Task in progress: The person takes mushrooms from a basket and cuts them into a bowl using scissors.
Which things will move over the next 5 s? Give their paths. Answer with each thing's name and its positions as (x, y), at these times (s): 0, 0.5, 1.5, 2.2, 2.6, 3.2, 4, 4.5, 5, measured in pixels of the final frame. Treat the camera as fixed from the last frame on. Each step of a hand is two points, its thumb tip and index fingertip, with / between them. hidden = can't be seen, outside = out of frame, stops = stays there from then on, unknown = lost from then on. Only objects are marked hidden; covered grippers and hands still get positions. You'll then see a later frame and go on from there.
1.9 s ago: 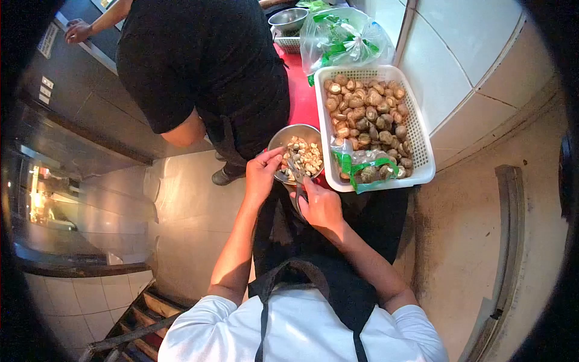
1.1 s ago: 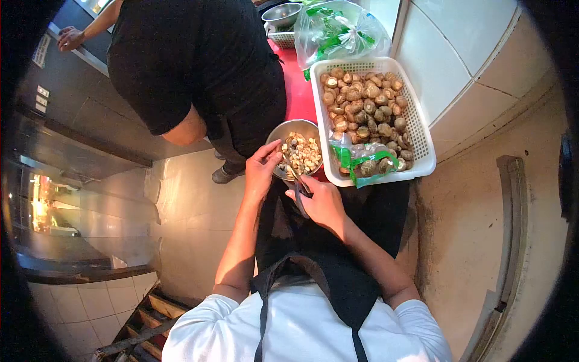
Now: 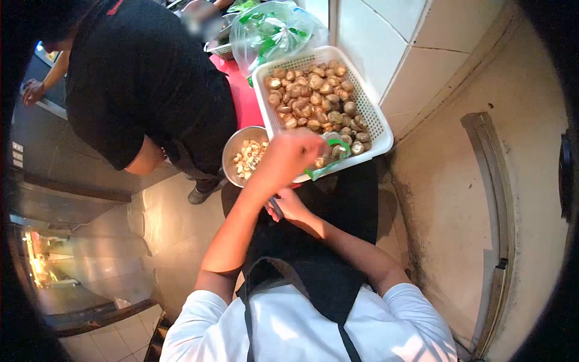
black-handled scissors: (273, 205) (260, 180) (260, 185) (261, 187) (261, 192) (260, 184) (267, 190) (268, 183) (267, 179)
brown shiitake mushroom: hidden hidden (238, 153) (249, 159) (239, 159) (230, 157) hidden hidden hidden
left hand: (316, 148)/(319, 144) (323, 167)/(325, 156) (234, 159)/(234, 145) (246, 169)/(239, 150) (241, 168)/(236, 150) (231, 164)/(223, 149) (333, 164)/(341, 155) (340, 167)/(345, 152) (337, 156)/(341, 148)
right hand: (263, 194)/(262, 201) (265, 190)/(262, 196) (255, 201)/(265, 187) (252, 196)/(267, 190) (251, 199)/(264, 196) (251, 191)/(255, 197) (273, 193)/(263, 195) (273, 191)/(267, 196) (274, 192)/(273, 203)

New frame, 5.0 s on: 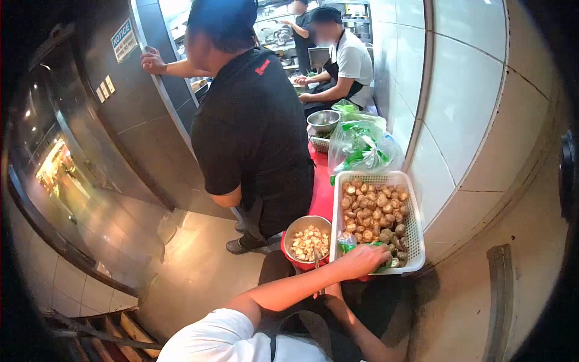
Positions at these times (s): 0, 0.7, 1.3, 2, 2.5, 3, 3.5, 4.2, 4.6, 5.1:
black-handled scissors: (317, 261) (322, 287) (322, 279) (314, 265) (312, 266) (316, 278) (313, 293) (315, 288) (314, 287) (316, 281)
brown shiitake mushroom: hidden hidden (321, 227) (310, 239) (307, 242) hidden hidden hidden hidden hidden
left hand: (377, 263)/(382, 257) (379, 266)/(387, 258) (316, 230)/(322, 221) (303, 239)/(312, 231) (301, 241)/(308, 233) (343, 218)/(338, 204) (383, 259)/(384, 259) (381, 256)/(382, 252) (378, 258)/(382, 253) (320, 224)/(327, 219)
right hand: (318, 273)/(312, 280) (314, 282)/(312, 283) (312, 281)/(318, 275) (307, 273)/(320, 263) (304, 271)/(314, 263) (310, 275)/(306, 276) (306, 289)/(309, 279) (305, 289)/(308, 280) (306, 289)/(312, 284) (309, 289)/(315, 277)

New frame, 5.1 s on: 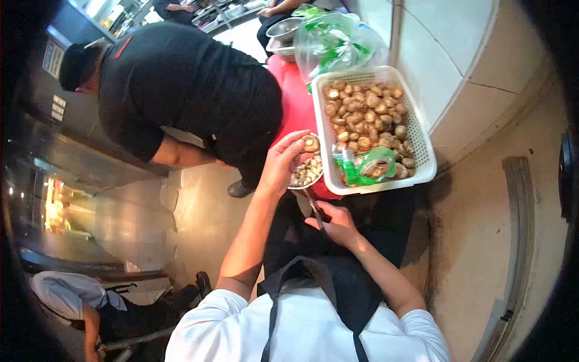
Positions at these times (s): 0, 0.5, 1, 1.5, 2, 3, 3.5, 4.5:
black-handled scissors: (315, 210) (311, 200) (310, 202) (308, 201) (313, 201) (316, 223) (317, 221) (312, 214)
brown shiitake mushroom: (309, 144) (293, 170) (296, 177) (296, 172) hidden hidden hidden hidden
left hand: (300, 142)/(308, 134) (284, 166)/(290, 160) (288, 173)/(295, 170) (288, 167)/(297, 164) (310, 133)/(310, 130) (365, 171)/(365, 167) (366, 170)/(362, 167) (284, 148)/(289, 137)
right hand: (309, 222)/(314, 205) (307, 212)/(319, 196) (309, 213)/(320, 195) (302, 208)/(310, 197) (303, 205)/(304, 207) (305, 223)/(309, 207) stops

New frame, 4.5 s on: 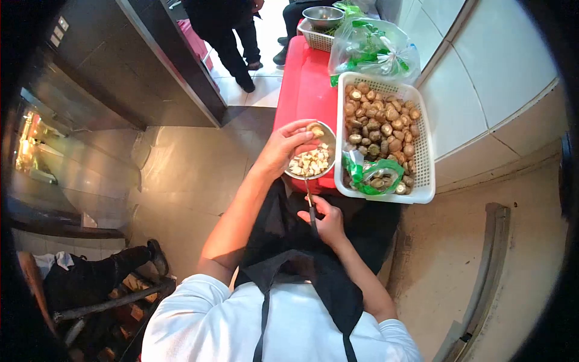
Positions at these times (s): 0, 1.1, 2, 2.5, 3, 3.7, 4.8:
black-handled scissors: (311, 208) (305, 187) (311, 186) (321, 183) (319, 202) (323, 209) (309, 184)
brown shiitake mushroom: (316, 131) (298, 154) (296, 155) (285, 147) hidden hidden hidden
left hand: (311, 134)/(316, 124) (293, 160)/(294, 147) (297, 164)/(300, 149) (288, 152)/(288, 139) (385, 151)/(388, 145) (381, 183)/(382, 178) (297, 151)/(300, 150)
right hand: (300, 215)/(310, 200) (297, 195)/(311, 183) (301, 189)/(302, 196) (321, 180)/(308, 186) (312, 200)/(306, 200) (310, 205)/(308, 206) (307, 201)/(320, 182)

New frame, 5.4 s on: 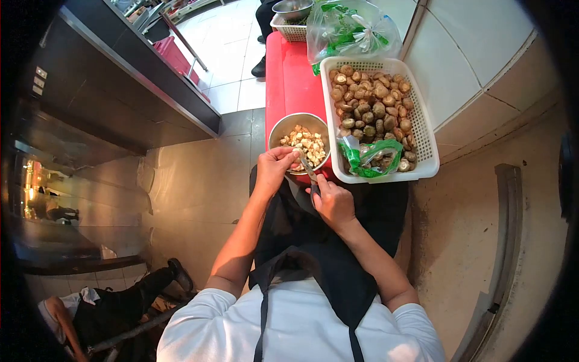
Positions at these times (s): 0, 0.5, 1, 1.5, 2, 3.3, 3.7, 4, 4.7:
brown shiitake mushroom: (298, 155) (299, 152) (299, 149) (299, 149) (296, 150) (288, 147) (292, 150) (291, 151) (288, 155)
left hand: (296, 151)/(297, 150) (291, 150)/(297, 147) (294, 149)/(297, 144) (297, 154)/(296, 143) (295, 154)/(294, 145) (282, 142)/(292, 137) (290, 148)/(297, 141) (290, 152)/(297, 141) (285, 159)/(302, 145)
right hand: (312, 194)/(320, 176) (310, 193)/(321, 174) (303, 192)/(307, 176) (301, 191)/(304, 184) (303, 186)/(302, 189) (310, 182)/(302, 189) (311, 179)/(303, 187) (306, 182)/(304, 188) (301, 188)/(304, 191)

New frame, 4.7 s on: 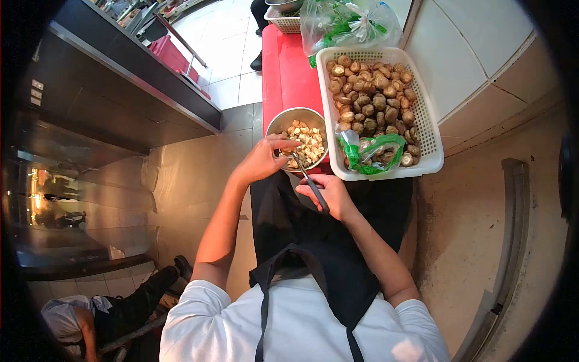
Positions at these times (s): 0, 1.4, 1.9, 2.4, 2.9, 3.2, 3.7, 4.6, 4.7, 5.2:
black-handled scissors: (309, 182) (323, 200) (324, 194) (330, 186) (317, 190) (304, 179) (302, 175) (307, 176) (306, 177) (312, 177)
brown shiitake mushroom: hidden hidden hidden hidden (289, 123) (276, 136) (285, 148) (292, 148) (292, 152) (287, 147)
left hand: (281, 157)/(298, 142) (379, 157)/(377, 152) (382, 157)/(386, 149) (388, 158)/(391, 145) (280, 122)/(287, 116) (267, 138)/(273, 134) (279, 150)/(282, 142) (285, 148)/(291, 142) (286, 150)/(292, 145) (279, 145)/(281, 139)
right hand: (299, 187)/(302, 190) (312, 202)/(314, 189) (313, 199)/(316, 184) (318, 195)/(321, 180) (307, 204)/(315, 180) (299, 197)/(308, 173) (301, 191)/(310, 169) (306, 190)/(312, 171) (302, 189)/(310, 171) (302, 183)/(303, 176)

